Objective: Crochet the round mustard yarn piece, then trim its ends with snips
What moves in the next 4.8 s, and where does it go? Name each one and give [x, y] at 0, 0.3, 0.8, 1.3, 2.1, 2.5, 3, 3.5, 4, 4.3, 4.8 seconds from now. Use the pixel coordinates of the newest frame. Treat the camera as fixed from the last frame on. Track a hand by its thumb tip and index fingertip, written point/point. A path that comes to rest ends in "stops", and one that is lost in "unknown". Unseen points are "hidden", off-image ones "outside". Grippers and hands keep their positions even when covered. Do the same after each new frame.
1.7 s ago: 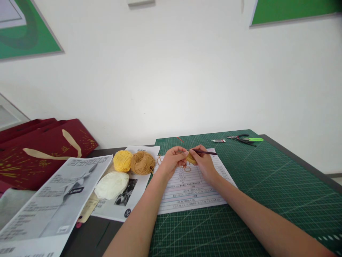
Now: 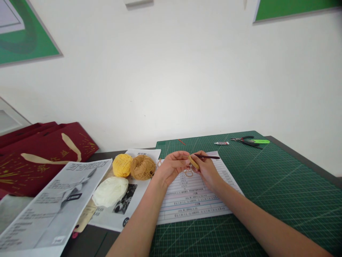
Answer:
round mustard crochet piece: [194, 163] [193, 163] [193, 163] [194, 163] [191, 165] [189, 164] [187, 163] [188, 161] [190, 162] stops
dark-handled crochet hook: [207, 156] [206, 156] [208, 157] [205, 157] [201, 158] [198, 164] [201, 164] [203, 163] [202, 159] stops

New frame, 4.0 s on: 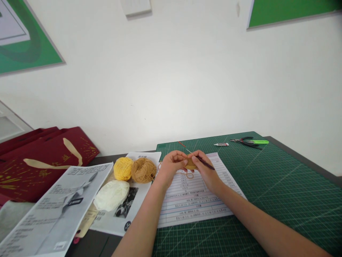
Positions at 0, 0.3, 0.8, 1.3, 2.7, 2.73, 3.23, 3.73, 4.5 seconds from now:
dark-handled crochet hook: [203, 161] [205, 160] [203, 161] [207, 159] [204, 157] [205, 157] [207, 155] [212, 153] hidden
right hand: [192, 156]/[189, 156] [192, 154]/[190, 153] [191, 156]/[188, 154] [192, 155]/[190, 152] [191, 154]/[188, 153] [192, 154]/[189, 152] [193, 154]/[193, 151] [200, 151]/[200, 148] unknown

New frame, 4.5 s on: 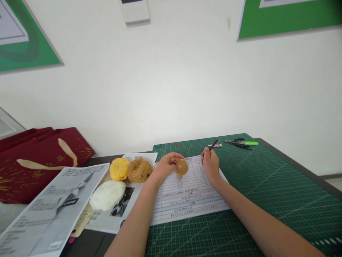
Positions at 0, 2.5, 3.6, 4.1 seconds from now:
round mustard crochet piece: [182, 167] [177, 159] [174, 161] [154, 151]
green thread snips: [249, 143] hidden [191, 161] [183, 162]
left hand: [182, 160]/[184, 158] [171, 150]/[174, 147] [169, 149]/[172, 147] [143, 146]/[145, 143]

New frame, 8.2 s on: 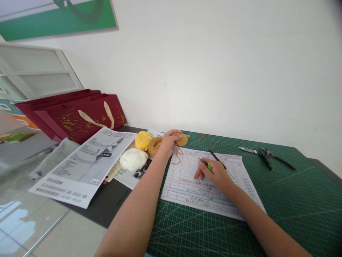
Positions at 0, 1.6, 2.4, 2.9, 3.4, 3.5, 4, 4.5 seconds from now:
round mustard crochet piece: [182, 140] [204, 153] [205, 156] [205, 157] [205, 157] [204, 157] [203, 151] [202, 151]
green thread snips: [206, 164] [220, 153] [220, 153] [219, 153] [218, 153] [218, 153] [218, 153] hidden
left hand: [179, 130]/[181, 128] [206, 148]/[208, 145] [209, 152]/[212, 149] [209, 154]/[212, 149] [209, 154]/[212, 149] [210, 153]/[212, 149] [208, 148]/[209, 143] [208, 150]/[210, 146]
right hand: [195, 163]/[197, 170] [208, 150]/[206, 148] stops

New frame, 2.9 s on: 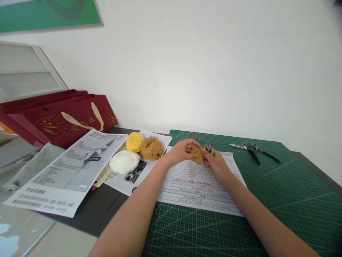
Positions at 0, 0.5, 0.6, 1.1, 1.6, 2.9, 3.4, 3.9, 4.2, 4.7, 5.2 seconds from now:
left hand: [200, 153]/[203, 148] [201, 152]/[204, 148] [201, 152]/[203, 147] [199, 147]/[200, 142] [199, 149]/[201, 144] [200, 150]/[202, 148] [197, 149]/[200, 146] [196, 148]/[199, 146] [196, 146]/[200, 145] [192, 142]/[195, 141] [195, 145]/[198, 142]

